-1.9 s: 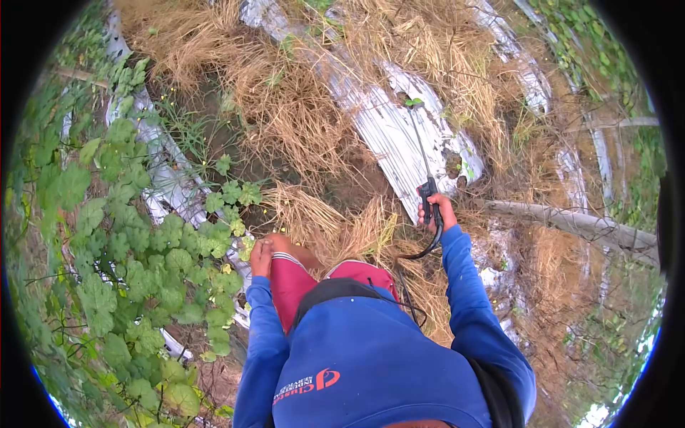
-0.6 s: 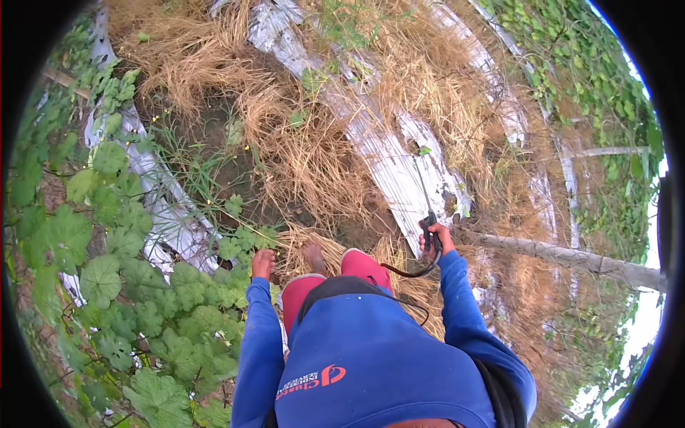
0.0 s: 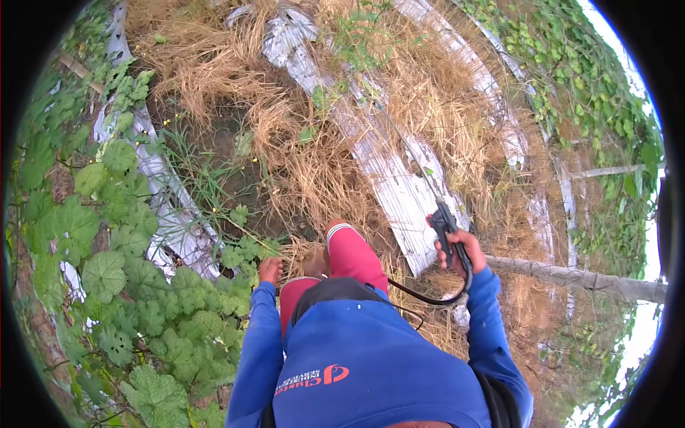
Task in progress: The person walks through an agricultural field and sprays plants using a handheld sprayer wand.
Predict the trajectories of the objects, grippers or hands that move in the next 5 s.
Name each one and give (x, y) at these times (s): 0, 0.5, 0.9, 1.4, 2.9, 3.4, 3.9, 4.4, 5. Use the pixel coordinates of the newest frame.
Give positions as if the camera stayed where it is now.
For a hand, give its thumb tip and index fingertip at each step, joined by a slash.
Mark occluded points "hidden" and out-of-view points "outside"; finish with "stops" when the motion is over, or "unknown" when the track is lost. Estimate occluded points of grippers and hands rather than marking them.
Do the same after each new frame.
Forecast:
sprayer wand with black handle: (441, 209) (387, 145) (359, 129) (331, 105) (320, 83) (308, 48) (277, 15) (286, 19) (292, 10)
left hand: (276, 260)/(279, 261) (263, 258)/(266, 260) (247, 246)/(249, 248) (217, 215)/(220, 219) (186, 144)/(189, 147) (188, 146)/(191, 149) (188, 123)/(190, 127) (171, 120)/(173, 124) (180, 57)/(181, 62)
right hand: (453, 235)/(439, 229) (393, 156)/(381, 155) (362, 136)/(352, 137) (327, 107)/(324, 112) (318, 88)/(312, 91) (305, 50)/(309, 63) (275, 19)/(279, 27) (285, 22)/(281, 28) (291, 11)/(288, 17)

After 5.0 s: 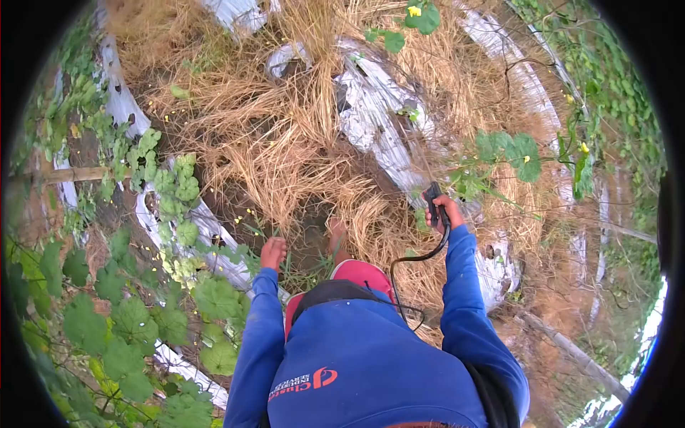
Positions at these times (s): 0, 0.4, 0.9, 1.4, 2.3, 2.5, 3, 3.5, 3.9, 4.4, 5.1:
sprayer wand with black handle: (432, 187) (429, 185) (413, 175) (389, 152) (375, 122) (371, 119) (346, 110) (293, 101) (199, 44) (212, 4) outside
left hand: (280, 240)/(283, 242) (262, 243)/(267, 246) (246, 222)/(250, 227) (225, 199)/(229, 202) (226, 213)/(231, 215) (228, 213)/(233, 215) (212, 204)/(217, 207) (183, 190)/(188, 192) (184, 181)/(188, 183) (147, 137)/(152, 140) (125, 106)/(130, 107)
right hand: (436, 200)/(427, 198) (432, 200)/(425, 200) (416, 189)/(407, 189) (395, 170)/(385, 169) (381, 136)/(371, 139) (378, 132)/(369, 135) (354, 122)/(346, 126) (299, 118)/(302, 124) (200, 52)/(207, 56) (214, 7)/(213, 13) outside

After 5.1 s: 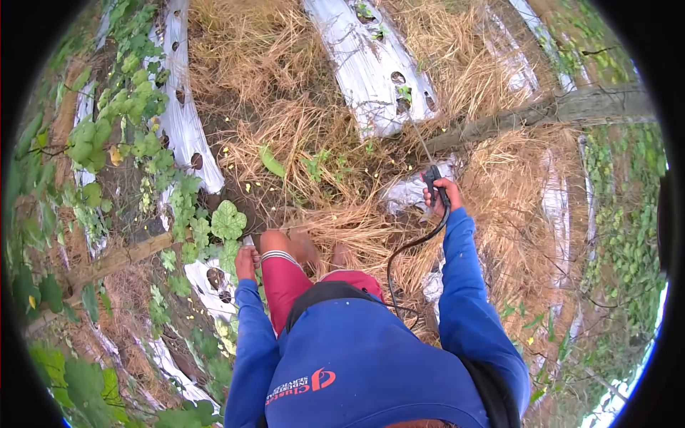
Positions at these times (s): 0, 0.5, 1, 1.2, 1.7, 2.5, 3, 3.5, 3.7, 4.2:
sprayer wand with black handle: (432, 169) (412, 139) (393, 115) (388, 108) (379, 47) (379, 12) (376, 7) outside outside outside
left hand: (247, 247)/(253, 248) (247, 201)/(251, 204) (221, 164)/(226, 166) (223, 163)/(228, 165) (232, 139)/(236, 143) (238, 48)/(242, 53) (226, 51)/(230, 56) (228, 41)/(232, 46) (225, 38)/(229, 41) (219, 37)/(223, 40)
right hand: (438, 181)/(426, 180) (419, 150)/(405, 148) (398, 125)/(387, 126) (393, 117)/(381, 119) (383, 56)/(372, 58) (383, 16)/(377, 21) (378, 12)/(372, 16) outside outside outside

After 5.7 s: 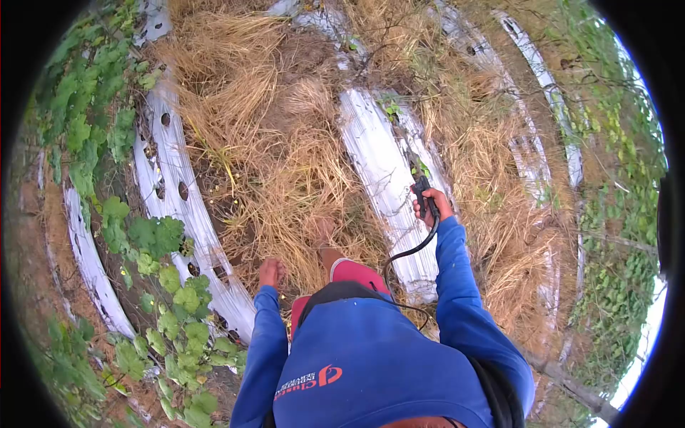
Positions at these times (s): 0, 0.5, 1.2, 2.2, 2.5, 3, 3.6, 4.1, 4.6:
sprayer wand with black handle: (421, 181) (412, 156) (410, 150) (313, 64) (308, 35) (305, 27) (309, 23) (310, 28) (276, 9)
left hand: (272, 257)/(278, 261) (258, 218)/(263, 222) (221, 179)/(229, 184) (202, 126)/(207, 129) (190, 117)/(195, 120) (183, 108)/(189, 113) (184, 55)/(187, 58) (188, 29)/(192, 33) (203, 36)/(205, 39)
right hand: (426, 192)/(413, 191) (416, 165)/(407, 166) (409, 163)/(401, 164) (315, 73)/(311, 79) (308, 39)/(304, 44) (305, 28)/(300, 34) (306, 26)/(302, 31) (304, 32)/(301, 37) (269, 9)/(271, 16)

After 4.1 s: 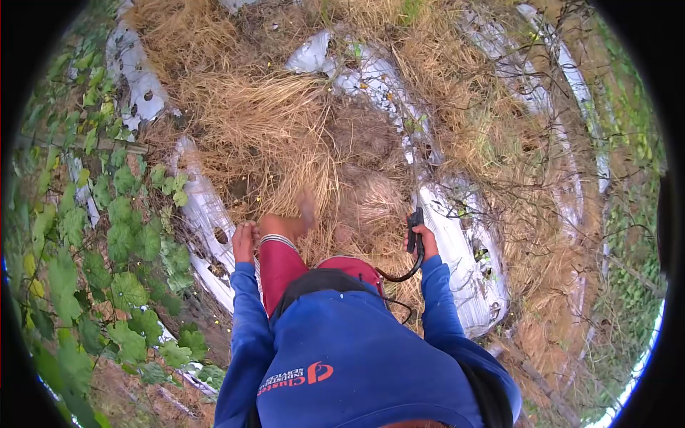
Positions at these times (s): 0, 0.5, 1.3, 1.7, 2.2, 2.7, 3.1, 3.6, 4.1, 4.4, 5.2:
sprayer wand with black handle: (417, 212) (384, 212) (320, 85) (316, 81) (309, 78) (288, 57) (243, 20) outside outside stops
left hand: (247, 225)/(254, 226) (256, 194)/(262, 198) (213, 164)/(217, 167) (209, 162)/(214, 165) (206, 149)/(211, 151) (193, 113)/(197, 116) (171, 87)/(174, 89) (156, 84)/(161, 86) (150, 65)/(154, 66) stops
right hand: (416, 229)/(407, 222) (385, 235)/(382, 228) (320, 94)/(317, 99) (316, 91)/(312, 95) (308, 89)/(307, 92) (281, 69)/(285, 73) (236, 26)/(242, 31) outside/(227, 1) outside stops

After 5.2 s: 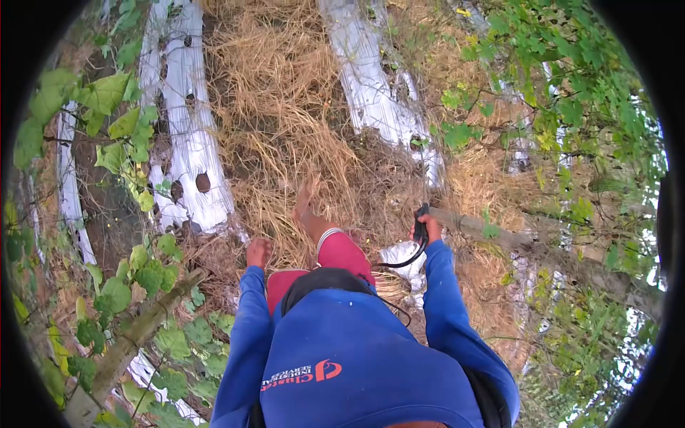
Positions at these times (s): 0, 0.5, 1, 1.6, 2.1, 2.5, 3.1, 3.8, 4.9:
sprayer wand with black handle: (423, 209) (411, 199) (394, 114) (384, 88) (385, 83) (385, 80) (357, 55) outside outside
left hand: (262, 238)/(266, 242) (252, 200)/(257, 204) (256, 181)/(261, 186) (228, 160)/(233, 164) (214, 138)/(220, 142) (214, 119)/(219, 126) (211, 73)/(215, 77) (201, 45)/(205, 49) (200, 19)/(203, 23)
right hand: (421, 218)/(416, 218) (409, 212)/(403, 210) (393, 128)/(384, 127) (383, 95)/(379, 100) (383, 91)/(378, 94) (383, 90)/(377, 92) (356, 63)/(353, 70) outside outside

